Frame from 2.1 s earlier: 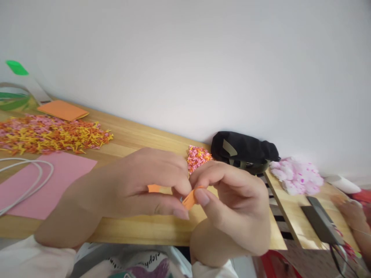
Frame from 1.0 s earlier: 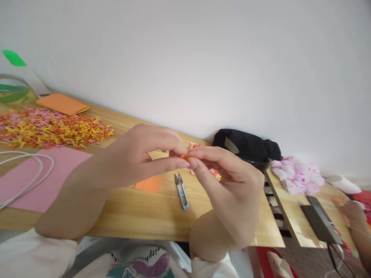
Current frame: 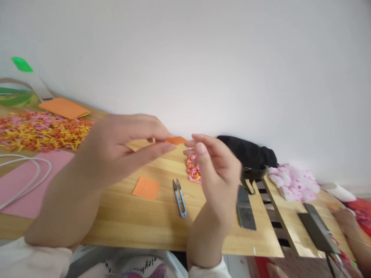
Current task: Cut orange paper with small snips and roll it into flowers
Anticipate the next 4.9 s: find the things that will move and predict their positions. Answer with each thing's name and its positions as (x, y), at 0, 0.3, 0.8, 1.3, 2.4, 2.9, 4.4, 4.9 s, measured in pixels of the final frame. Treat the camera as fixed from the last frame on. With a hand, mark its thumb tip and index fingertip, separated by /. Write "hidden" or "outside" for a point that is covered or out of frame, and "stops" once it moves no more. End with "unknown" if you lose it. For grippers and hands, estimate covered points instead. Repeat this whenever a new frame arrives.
small folded orange paper piece: (176, 141) (160, 126) (161, 127) (177, 157) hidden (191, 183) stops
left hand: (175, 145)/(170, 152) (158, 131)/(152, 140) (158, 134)/(152, 141) (179, 159)/(176, 166) (184, 177)/(190, 188) (189, 174)/(185, 190) (192, 181)/(185, 194) (190, 178)/(182, 194)
right hand: (191, 145)/(186, 138) (150, 152)/(143, 150) (163, 185)/(156, 176) (199, 163)/(200, 136) (202, 184)/(188, 179) (202, 185)/(197, 180) (201, 185)/(193, 175) (202, 185)/(191, 178)

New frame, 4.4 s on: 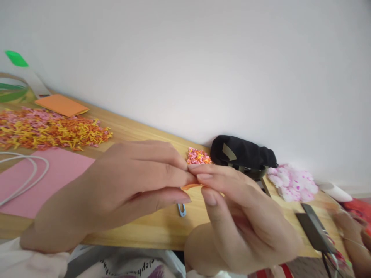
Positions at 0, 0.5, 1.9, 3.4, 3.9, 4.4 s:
small folded orange paper piece: (192, 186) (193, 185) (196, 170) (187, 180) (201, 167) (202, 173)
left hand: (195, 184)/(186, 197) (192, 180)/(183, 196) (183, 158)/(196, 163) (191, 178)/(175, 187) (193, 168)/(195, 175) (190, 170)/(194, 194)
right hand: (203, 187)/(196, 177) (204, 187)/(193, 180) (200, 177)/(207, 154) (194, 178)/(184, 174) (206, 169)/(202, 172) (214, 168)/(199, 189)

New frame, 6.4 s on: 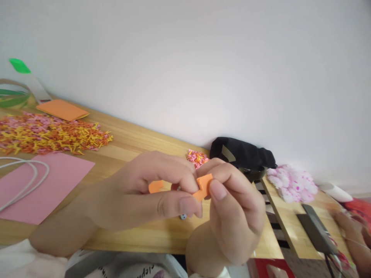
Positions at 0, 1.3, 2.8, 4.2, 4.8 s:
small folded orange paper piece: (202, 187) (203, 187) (199, 169) (194, 164) (208, 168)
left hand: (202, 197)/(192, 221) (199, 195)/(191, 219) (187, 171)/(174, 192) (181, 162)/(176, 180) (182, 176)/(191, 191)
right hand: (214, 181)/(204, 208) (216, 179)/(203, 207) (197, 177)/(193, 180) (193, 170)/(187, 167) (208, 168)/(202, 172)

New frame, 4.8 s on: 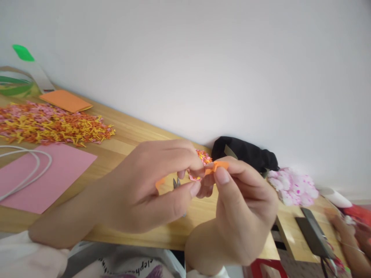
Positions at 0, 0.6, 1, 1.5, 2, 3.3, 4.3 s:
small folded orange paper piece: (216, 167) (215, 176) (207, 179) (207, 179) (207, 180) (207, 178) (204, 179)
left hand: (188, 174)/(197, 189) (199, 175)/(209, 185) (194, 176)/(201, 184) (197, 179)/(203, 191) (197, 177)/(198, 194) (198, 175)/(198, 193) (204, 185)/(196, 186)
right hand: (216, 167)/(211, 171) (216, 173)/(211, 167) (210, 177)/(208, 166) (212, 179)/(206, 168) (211, 178)/(206, 171) (211, 177)/(209, 176) (210, 180)/(208, 178)

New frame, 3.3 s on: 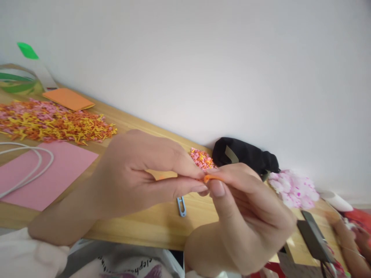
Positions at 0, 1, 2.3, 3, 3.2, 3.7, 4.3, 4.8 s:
small folded orange paper piece: (209, 178) (206, 179) (202, 174) (198, 178) (196, 165) (198, 156) (196, 160) (196, 162)
left hand: (200, 176)/(200, 193) (206, 185)/(199, 186) (206, 181)/(195, 182) (204, 179)/(205, 178) (197, 160)/(197, 166) (187, 157)/(195, 161) (191, 161)/(190, 169) (191, 161)/(206, 163)
right hand: (213, 178)/(212, 176) (212, 180)/(211, 178) (211, 173)/(204, 181) (191, 171)/(194, 183) (195, 166)/(193, 170) (197, 161)/(194, 161) (196, 163)/(193, 162) (195, 168)/(190, 165)

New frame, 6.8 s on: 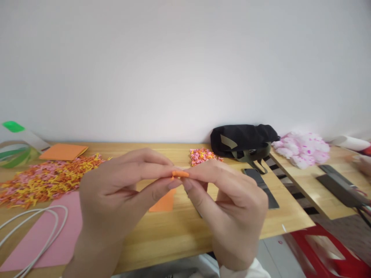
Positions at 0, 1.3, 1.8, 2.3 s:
small folded orange paper piece: (180, 175) (174, 187) (171, 178) (166, 181)
left hand: (177, 172)/(186, 174) (188, 186)/(182, 191) (180, 173)/(173, 183) (185, 177)/(166, 185)
right hand: (186, 181)/(177, 183) (182, 193)/(175, 194) (185, 190)/(175, 171) (184, 198)/(169, 176)

